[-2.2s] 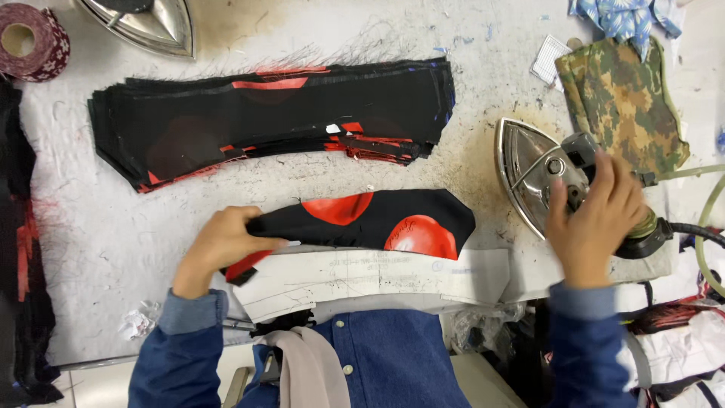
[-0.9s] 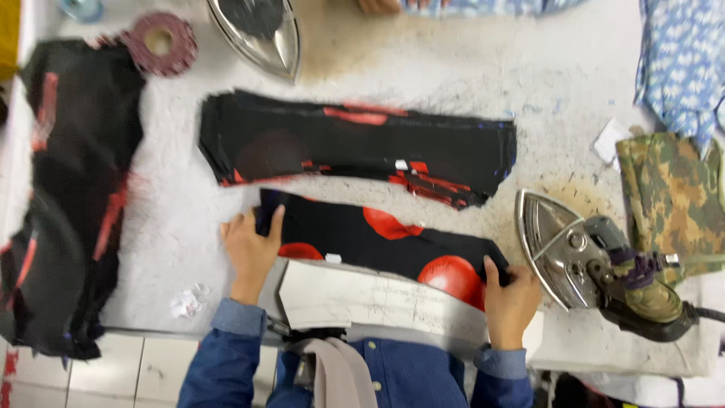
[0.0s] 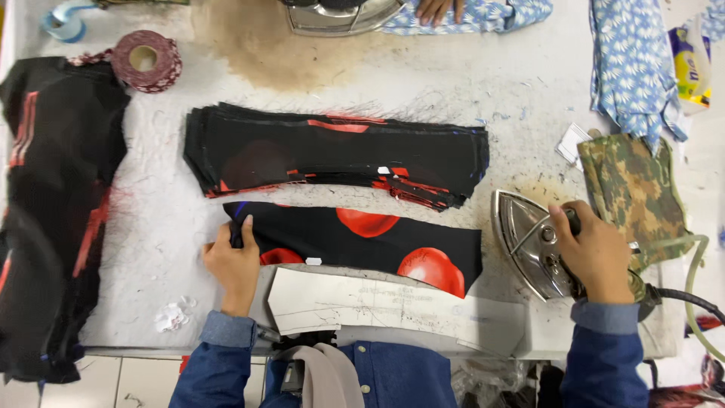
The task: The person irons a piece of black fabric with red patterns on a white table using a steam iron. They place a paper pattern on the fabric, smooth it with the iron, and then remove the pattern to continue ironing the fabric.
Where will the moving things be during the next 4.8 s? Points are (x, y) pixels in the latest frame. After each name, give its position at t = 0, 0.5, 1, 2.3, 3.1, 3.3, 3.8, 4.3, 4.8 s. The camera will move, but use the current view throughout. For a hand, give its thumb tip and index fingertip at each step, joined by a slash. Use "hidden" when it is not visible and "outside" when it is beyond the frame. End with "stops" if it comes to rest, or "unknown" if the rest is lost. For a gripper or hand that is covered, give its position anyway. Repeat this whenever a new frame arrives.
steel steam iron with hose: (551, 246) (428, 258) (362, 255) (551, 246) stops
black fabric collar piece with red circles: (357, 241) (329, 236) (301, 231) (357, 251) (387, 295) (384, 295) (365, 301) (372, 295) (381, 289)
small white sticker label: (314, 261) (314, 261) (314, 261) (314, 261) (353, 298) (363, 308) (370, 317) (372, 301) hidden
left hand: (247, 218)/(242, 230) (232, 218)/(220, 227) (225, 217)/(216, 224) (238, 239)/(248, 240) (343, 372)/(321, 278) (357, 362)/(360, 319) (350, 342)/(328, 341) (357, 327)/(327, 351) (354, 341)/(337, 357)
right hand: (553, 209)/(562, 219) (412, 284)/(413, 257) (326, 275)/(344, 256) (414, 292)/(404, 289) (368, 344)/(350, 350) (364, 329)/(351, 331) (377, 325)/(362, 337) (361, 334)/(361, 326) (372, 341)/(363, 336)

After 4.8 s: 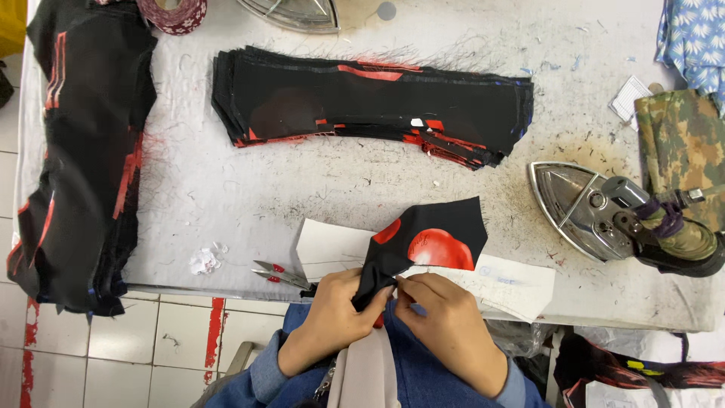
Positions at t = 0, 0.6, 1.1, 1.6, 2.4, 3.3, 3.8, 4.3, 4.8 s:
black fabric collar piece with red circles: (417, 240) (422, 240) (422, 240) (421, 240) (420, 240) (413, 234) (382, 233) (382, 233) (394, 232)
small white sticker label: hidden hidden (409, 277) (409, 283) (411, 286) (423, 258) (363, 289) (362, 286) hidden
left hand: (387, 289)/(370, 303) (395, 294)/(378, 311) (396, 293)/(382, 302) (396, 289)/(381, 309) (403, 295)/(363, 312) (392, 289)/(370, 269) (361, 291)/(361, 291) (192, 275)/(206, 268) (313, 227)/(304, 231)
right hand: (406, 290)/(398, 284) (409, 297)/(407, 295) (413, 301)/(411, 283) (414, 286)/(408, 284) (416, 290)/(415, 293) (424, 261)/(429, 261) (363, 288)/(375, 302) (359, 274)/(369, 300) (332, 281)/(340, 246)

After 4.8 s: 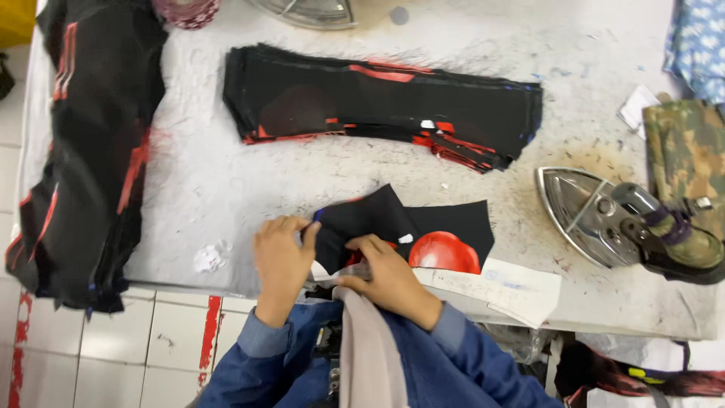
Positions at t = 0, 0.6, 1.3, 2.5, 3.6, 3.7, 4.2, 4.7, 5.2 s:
black fabric collar piece with red circles: (402, 232) (450, 275) (447, 310) (404, 199) (377, 193) (384, 174) stops
white paper collar pattern: (447, 281) (447, 281) (447, 281) (447, 281) (447, 281) (447, 281) (421, 250) (389, 201) (393, 200)
left hand: (319, 226)/(309, 230) (364, 212)/(382, 202) (372, 337)/(384, 307) (271, 173)/(271, 167) (291, 202)/(281, 194) (244, 203)/(244, 191) (302, 247)/(287, 245) (283, 198)/(263, 193) (282, 196)/(264, 191)
right hand: (337, 280)/(346, 245) (488, 297)/(499, 257) (478, 329)/(492, 312) (526, 219)/(528, 232) (460, 229)/(468, 221) (499, 238)/(508, 232) (532, 295)/(547, 285) (492, 226)/(505, 237) (492, 226)/(507, 243)

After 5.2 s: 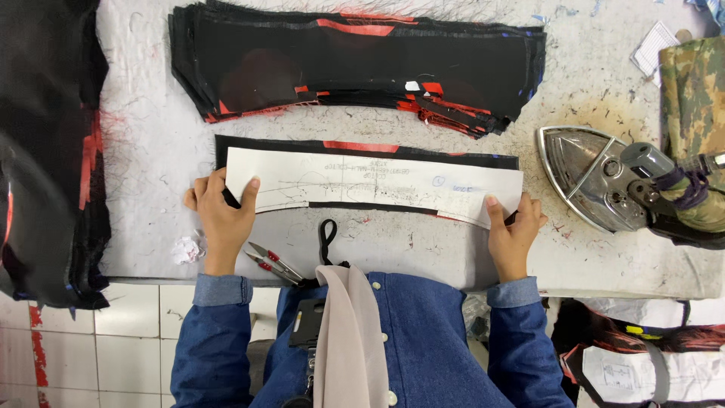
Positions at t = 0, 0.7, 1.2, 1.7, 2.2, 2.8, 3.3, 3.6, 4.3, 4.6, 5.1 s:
left hand: (258, 181)/(237, 176) (258, 181)/(237, 177) (260, 181)/(238, 176) (254, 180)/(233, 176) (284, 214)/(266, 186) (283, 209)/(267, 184) (287, 210)/(270, 185) stops
right hand: (490, 196)/(506, 213) (491, 199)/(507, 209) (488, 221)/(494, 207) (485, 219)/(492, 203) (473, 218)/(485, 204) (481, 221)/(488, 205) (483, 221)/(488, 204) (486, 221)/(492, 203) stops

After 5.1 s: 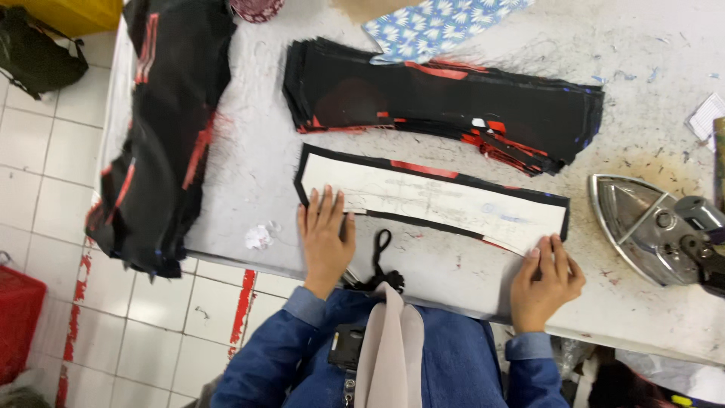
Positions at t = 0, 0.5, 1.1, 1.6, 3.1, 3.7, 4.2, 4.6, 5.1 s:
red-handled thread snips: (349, 278) (349, 278) (459, 267) (493, 253) (403, 237) (376, 217) (376, 217) (373, 233) (373, 224)
left hand: (353, 213)/(343, 193) (336, 212)/(346, 197) (358, 187)/(359, 183) (467, 236)/(488, 234) (372, 201)/(381, 200) (372, 210)/(383, 194) (370, 211)/(382, 194) (370, 209)/(382, 193) (457, 235)/(467, 229)
right hand: (537, 249)/(546, 237) (431, 245)/(449, 230) (464, 272)/(449, 262) (495, 254)/(466, 267) (401, 246)/(384, 258) (376, 226)/(360, 248) (373, 228)/(361, 251) (359, 238)/(357, 262) (491, 255)/(494, 239)

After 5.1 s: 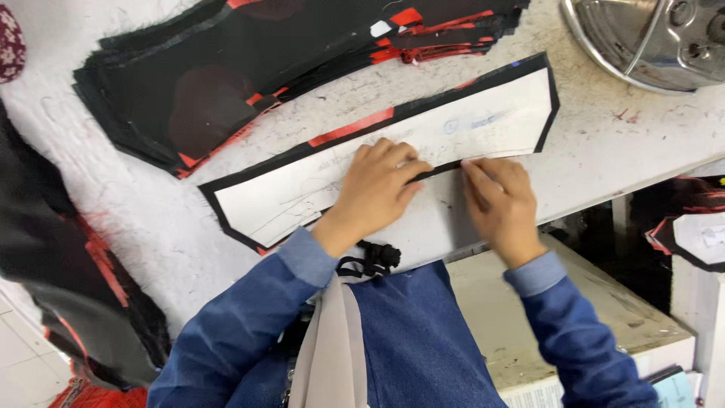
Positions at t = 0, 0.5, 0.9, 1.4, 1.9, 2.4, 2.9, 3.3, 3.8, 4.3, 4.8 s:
steel steam iron with hose: (657, 34) (657, 34) (657, 34) (666, 33) (536, 170) (502, 172) (511, 140) (463, 190) (471, 153) (422, 198) (421, 157)
red-handled thread snips: (320, 252) (305, 254) stops
left hand: (419, 187)/(427, 171) (443, 181)/(440, 158) (434, 163)/(429, 165) (444, 162)/(424, 150) (444, 164)/(422, 152) (400, 201)/(374, 170) (387, 189)/(364, 170) (370, 184)/(361, 173) (347, 207)/(327, 194) (335, 199)/(326, 192) (325, 217)/(305, 206)
right hand: (469, 182)/(464, 164) (459, 172)/(461, 163) (460, 156)/(464, 145) outside/(684, 0) (510, 246)/(552, 206) (461, 210)/(502, 190) (502, 159)/(533, 138) (430, 233)/(454, 210) (441, 170)/(481, 141) (392, 245)/(415, 217) (396, 173)/(432, 152)

